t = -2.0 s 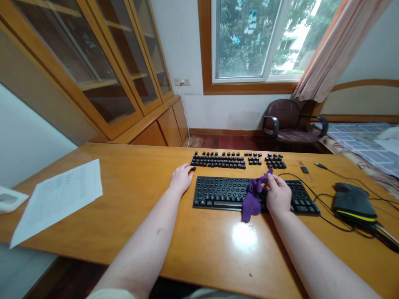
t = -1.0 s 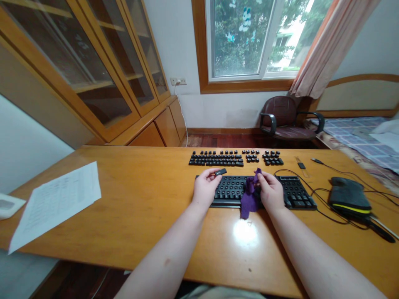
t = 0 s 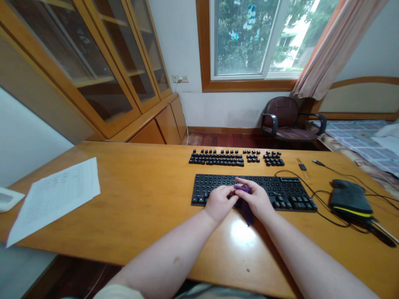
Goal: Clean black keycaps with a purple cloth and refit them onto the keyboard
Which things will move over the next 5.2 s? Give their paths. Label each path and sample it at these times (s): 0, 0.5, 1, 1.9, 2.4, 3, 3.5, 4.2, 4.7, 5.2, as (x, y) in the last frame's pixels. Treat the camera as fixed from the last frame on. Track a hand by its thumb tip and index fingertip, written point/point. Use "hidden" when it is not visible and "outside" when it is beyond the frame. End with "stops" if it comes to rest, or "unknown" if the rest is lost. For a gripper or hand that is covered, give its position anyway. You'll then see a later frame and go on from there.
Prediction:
long black keycap: (234, 186) (238, 191) (239, 189) (237, 188) (238, 188) (240, 189) (240, 190) (237, 184) (243, 190) (240, 189)
left hand: (238, 196)/(241, 190) (240, 194)/(241, 186) (240, 195)/(240, 187) (238, 194)/(236, 185) (236, 191)/(238, 183) (237, 193)/(233, 189) (237, 194)/(233, 190) (235, 189)/(232, 183) (240, 198)/(235, 190) (239, 195)/(235, 189)
right hand: (238, 190)/(236, 179) (243, 184)/(239, 177) (247, 184)/(236, 182) (253, 180)/(247, 171) (246, 184)/(243, 184) (237, 195)/(235, 185) (237, 197)/(236, 187) (244, 190)/(238, 180) (241, 195)/(240, 187) (243, 191)/(239, 188)

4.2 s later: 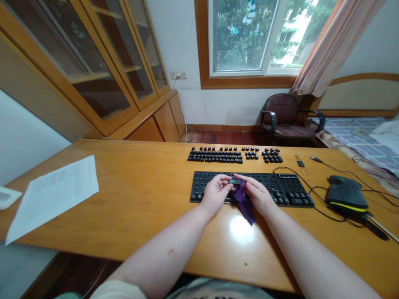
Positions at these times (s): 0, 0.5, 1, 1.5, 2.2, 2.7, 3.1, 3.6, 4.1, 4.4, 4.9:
purple cloth: (243, 202) (244, 205) (244, 203) (243, 205) (236, 203) (233, 202) (233, 203) (232, 204) (232, 206) (233, 205) (233, 199)
long black keycap: (235, 181) (241, 186) (238, 186) (242, 183) (239, 186) (237, 185) (236, 186) (240, 182) (239, 183) (236, 184) (200, 173)
left hand: (233, 186)/(230, 180) (238, 194)/(233, 187) (237, 192)/(233, 186) (238, 196)/(236, 186) (234, 190)/(236, 179) (229, 187)/(231, 180) (230, 187)/(232, 180) (228, 183)/(232, 179) (232, 189)/(236, 182) (233, 189)/(236, 183) (199, 178)/(203, 172)
right hand: (242, 186)/(236, 176) (239, 192)/(238, 183) (241, 187)/(237, 185) (241, 186)/(240, 181) (237, 189)/(236, 182) (235, 191)/(234, 181) (235, 191)/(233, 181) (239, 186)/(237, 178) (237, 188)/(238, 182) (238, 187)/(235, 181) (242, 182)/(239, 181)

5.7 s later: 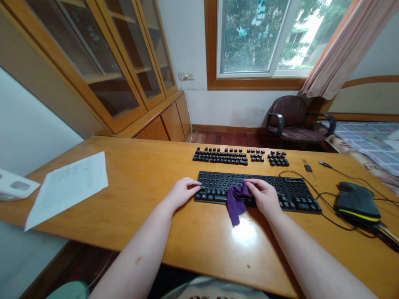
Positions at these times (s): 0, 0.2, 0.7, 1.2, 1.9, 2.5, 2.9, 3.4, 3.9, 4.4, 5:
left hand: (199, 188)/(202, 186) (200, 189)/(203, 187) (200, 192)/(203, 190) (200, 189)/(202, 190) (200, 192)/(203, 192) (199, 191)/(203, 190) (200, 189)/(203, 189) (199, 191)/(203, 191) (204, 195)/(205, 194) (203, 202)/(205, 196) (198, 185)/(198, 180)

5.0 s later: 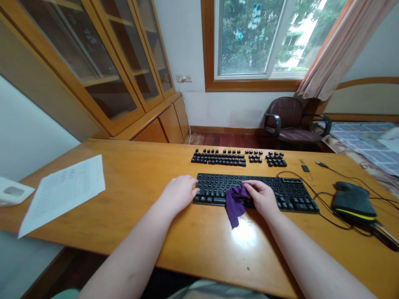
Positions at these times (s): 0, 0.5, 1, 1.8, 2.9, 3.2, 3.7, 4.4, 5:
black keycap: (194, 160) (194, 160) (193, 162) (202, 159) (232, 183) stops
left hand: (197, 187)/(197, 182) (193, 162)/(193, 157) (194, 164)/(194, 162) (203, 162)/(205, 158) (229, 188)/(232, 184) (238, 199)/(230, 186) (226, 186)/(230, 182) (229, 188)/(229, 184) (226, 188)/(231, 183)
right hand: (245, 185)/(241, 183) (244, 185)/(241, 184) (245, 185)/(242, 184) (245, 184)/(242, 183) (234, 190)/(232, 181) (237, 189)/(237, 183) (235, 191)/(234, 185) (234, 192)/(235, 187) (233, 191)/(232, 185)

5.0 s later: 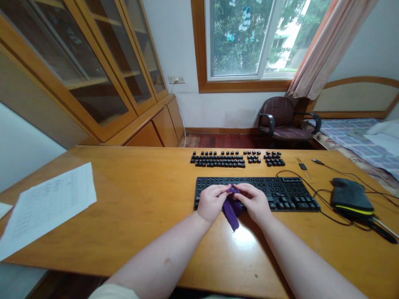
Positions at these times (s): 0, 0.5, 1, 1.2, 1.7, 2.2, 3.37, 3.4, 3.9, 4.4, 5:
purple cloth: (232, 208) (232, 209) (233, 210) (233, 210) (233, 210) (234, 209) (233, 208) (233, 207) (235, 209) (234, 209) (240, 202)
black keycap: (235, 189) (236, 190) (234, 191) (234, 192) (238, 191) (238, 189) hidden hidden (235, 187) (232, 189) (198, 176)
left hand: (227, 192)/(233, 187) (229, 192)/(233, 187) (229, 195)/(234, 189) (230, 195)/(234, 191) (231, 196)/(235, 192) (231, 193)/(235, 187) (232, 190)/(231, 187) (232, 190)/(231, 187) (232, 193)/(233, 191) (233, 194)/(232, 188) (200, 182)/(201, 176)
right hand: (236, 195)/(234, 188) (236, 195)/(235, 189) (237, 194)/(233, 189) (237, 194)/(235, 190) (238, 194)/(236, 186) (239, 191)/(237, 185) (237, 193)/(235, 186) (237, 193)/(236, 186) (241, 192)/(239, 183) (241, 192)/(235, 186) (251, 184)/(247, 178)

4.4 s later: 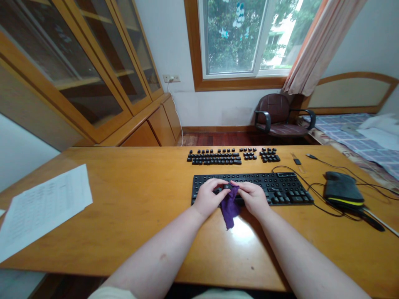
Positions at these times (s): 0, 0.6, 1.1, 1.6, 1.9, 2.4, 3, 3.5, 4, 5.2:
purple cloth: (230, 205) (236, 198) stops
black keycap: (228, 186) (195, 175) (194, 186) (196, 189) stops
left hand: (228, 190)/(228, 184) (195, 180)/(196, 174) (195, 189)/(195, 187) (196, 189)/(197, 188) (196, 189)/(197, 188) (196, 191)/(196, 191) (196, 192)/(197, 193) (198, 196)/(198, 196) (191, 169)/(192, 168) (192, 170)/(192, 169)
right hand: (237, 189)/(231, 183) (246, 180)/(242, 174) stops

